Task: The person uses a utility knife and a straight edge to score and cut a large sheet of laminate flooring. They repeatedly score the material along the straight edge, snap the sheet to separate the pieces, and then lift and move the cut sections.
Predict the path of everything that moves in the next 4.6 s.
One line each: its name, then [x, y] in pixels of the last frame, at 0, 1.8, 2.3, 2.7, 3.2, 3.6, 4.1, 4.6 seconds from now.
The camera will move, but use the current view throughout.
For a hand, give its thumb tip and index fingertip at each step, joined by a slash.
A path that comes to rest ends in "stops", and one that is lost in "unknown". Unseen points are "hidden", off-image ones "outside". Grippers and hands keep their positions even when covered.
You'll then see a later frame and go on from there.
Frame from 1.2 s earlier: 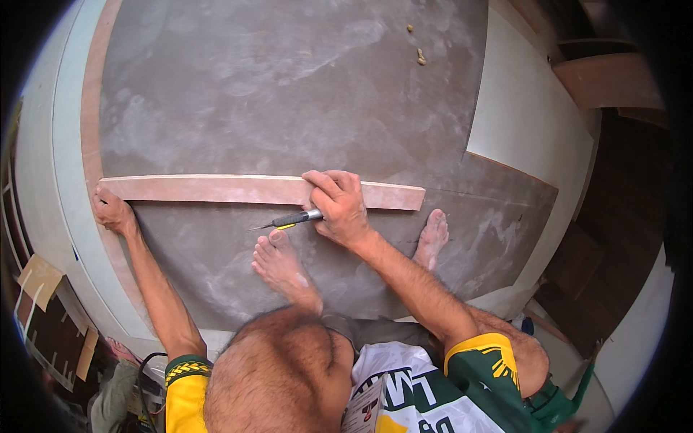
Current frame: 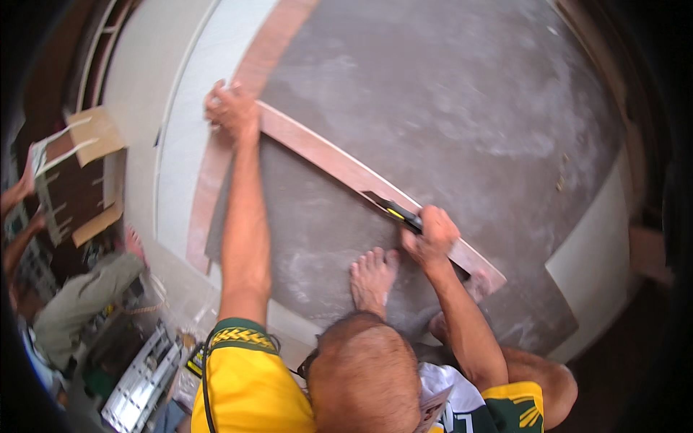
wooden straight edge: [357, 175] [341, 188] [324, 165] [340, 179] [358, 197] [364, 206] [363, 214] [345, 219]
black and yellow utility knife: [398, 212] [287, 127] [339, 160] [393, 200] [449, 245] [493, 279] [530, 266] [464, 258]
left hand: [236, 83]/[218, 83] [233, 94]/[233, 104] [232, 94]/[233, 104] [228, 93]/[227, 105] [222, 93]/[220, 104] [217, 92]/[214, 103] [214, 92]/[211, 104] [210, 94]/[204, 108]
right hand: [411, 223]/[420, 220] [281, 128]/[307, 138] [336, 164]/[361, 176] [390, 204]/[412, 214] [450, 250]/[466, 257] [491, 284]/[502, 291] [532, 271]/[536, 275] [465, 262]/[476, 270]

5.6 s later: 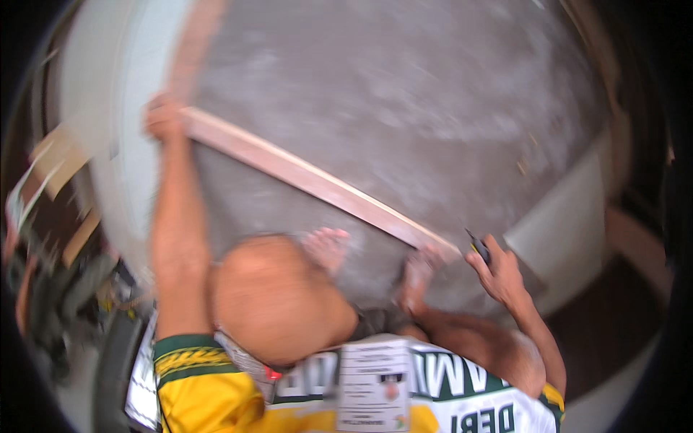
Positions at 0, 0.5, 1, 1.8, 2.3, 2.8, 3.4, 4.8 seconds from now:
wooden straight edge: [311, 180] [266, 149] [223, 129] [224, 130] [277, 155] [219, 128] [250, 141] [268, 151]
black and yellow utility knife: [481, 249] [234, 112] [212, 116] [224, 118] [387, 211] [210, 114] [265, 139] [284, 151]
left hand: [162, 93]/[160, 108] [169, 87]/[173, 94] [170, 89]/[175, 96] [171, 89]/[176, 95] [167, 89]/[173, 98] [169, 90]/[175, 98] [168, 90]/[173, 97] [164, 90]/[168, 98]
right hand: [471, 251]/[484, 256] [233, 120]/[254, 117] [212, 123]/[233, 123] [230, 131]/[251, 128] [378, 218]/[396, 219] [207, 117]/[235, 126] [266, 147]/[297, 161] [278, 155]/[308, 170]

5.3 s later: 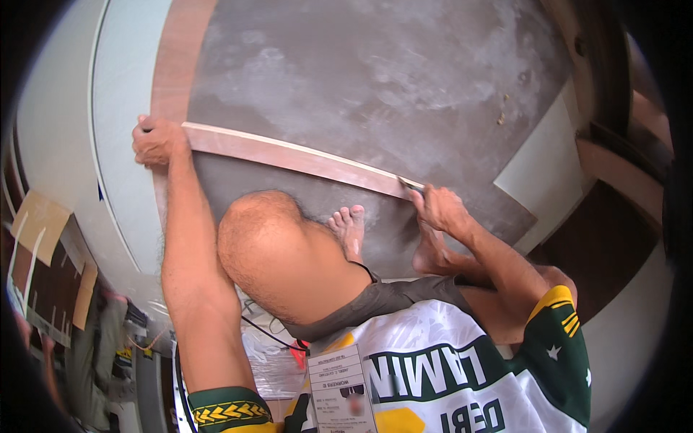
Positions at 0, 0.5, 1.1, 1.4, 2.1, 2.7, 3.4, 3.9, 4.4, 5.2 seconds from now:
wooden straight edge: [301, 159] [318, 163] [320, 165] [322, 167] [342, 171] [334, 171] [343, 173] [333, 175] [333, 180] [351, 147]
black and yellow utility knife: [416, 188] [352, 177] [347, 164] [342, 163] [480, 208] [379, 175] [480, 197] [429, 194] [476, 225] [466, 201]
left hand: [144, 117]/[146, 127] [137, 118]/[137, 127] [260, 92]/[213, 96] [261, 93]/[216, 93] [257, 91]/[211, 93] [256, 92]/[209, 94] [254, 90]/[206, 93] [243, 90]/[195, 96] [230, 93]/[193, 103] [143, 73]/[129, 84]
right hand: [416, 195]/[433, 201] [355, 188]/[375, 180] [351, 170]/[368, 176] [347, 168]/[367, 180] [473, 208]/[482, 219] [385, 181]/[399, 189] [481, 200]/[485, 202] [433, 200]/[440, 203] [476, 225]/[483, 229] [464, 211]/[476, 209]

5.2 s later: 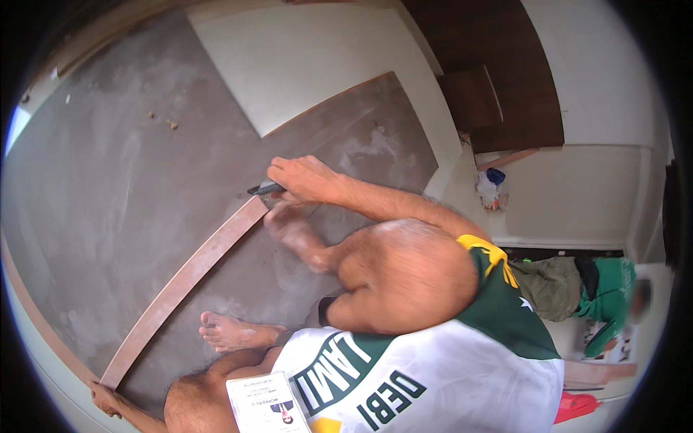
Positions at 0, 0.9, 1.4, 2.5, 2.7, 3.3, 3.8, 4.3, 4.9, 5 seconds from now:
wooden straight edge: [182, 284] [230, 231] [316, 170] [304, 186] [305, 186] [312, 179] [320, 171] stops
black and yellow utility knife: [271, 187] [307, 162] [392, 122] stops
left hand: [90, 371]/[95, 382] [116, 339]/[119, 348] [232, 246]/[201, 240] [242, 255]/[215, 241] [241, 254]/[215, 241] [236, 263]/[212, 245] [226, 274]/[204, 254] stops
right hand: [285, 192]/[288, 177] [321, 166]/[318, 153] [392, 130]/[388, 115] stops

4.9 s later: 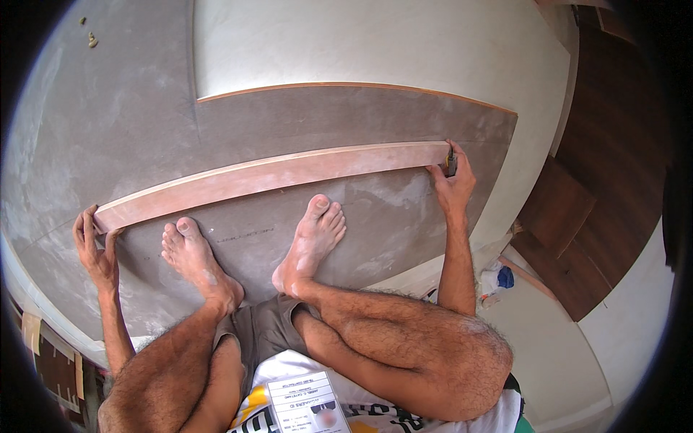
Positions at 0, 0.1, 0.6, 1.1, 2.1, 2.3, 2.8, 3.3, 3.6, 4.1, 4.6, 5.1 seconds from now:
wooden straight edge: [277, 172] [276, 173] [250, 177] [245, 179] [238, 177] [246, 191] [235, 178] [186, 194] [189, 189] [235, 181] [272, 182] [215, 185]
black and yellow utility knife: [450, 165] [451, 165] [470, 163] [465, 148] [445, 129] [434, 143] [402, 114] [157, 189] [174, 180] [350, 153] [488, 156] [277, 150]
left hand: [112, 229]/[91, 206] [112, 229]/[91, 207] [130, 225]/[90, 202] [124, 221]/[99, 215] [85, 215]/[90, 217] [96, 215]/[101, 220] [96, 213]/[91, 216] [99, 208]/[91, 211] [96, 210]/[91, 211] [96, 213]/[87, 216] [92, 217]/[85, 221] [96, 213]/[89, 214]
right hand: [431, 166]/[448, 145] [430, 166]/[448, 144] [451, 163]/[469, 151] [442, 150]/[460, 145] [432, 145]/[450, 133] [430, 162]/[447, 143] [384, 131]/[398, 117] [154, 192]/[190, 178] [177, 186]/[214, 171] [355, 160]/[381, 155] [481, 157]/[495, 159] [267, 164]/[300, 152]

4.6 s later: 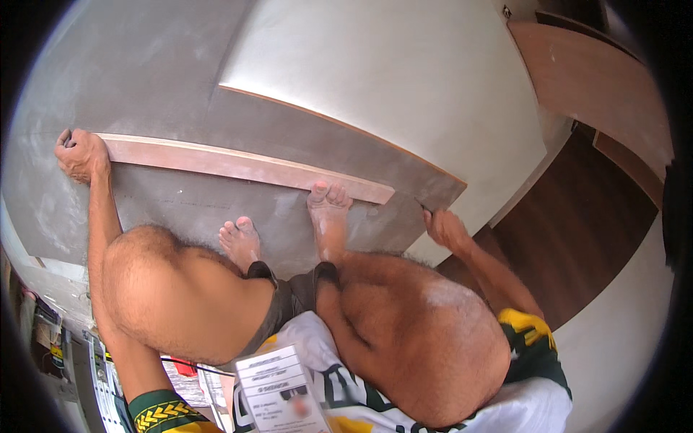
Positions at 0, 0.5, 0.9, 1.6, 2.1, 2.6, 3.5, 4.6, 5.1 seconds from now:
wooden straight edge: [240, 165] [196, 152] [186, 149] [183, 150] [186, 149] [172, 153] [203, 153] [235, 166] [235, 168]
black and yellow utility knife: [427, 212] [263, 151] [199, 133] [181, 126] [187, 152] [155, 137] [281, 163] [401, 201] [425, 209]
right hand: [420, 211]/[431, 216] [252, 160]/[279, 158] [192, 141]/[225, 158] [178, 132]/[204, 155] [179, 101]/[175, 161] [155, 145]/[184, 141] [279, 168]/[304, 170] [396, 204]/[409, 208] [417, 201]/[428, 205]

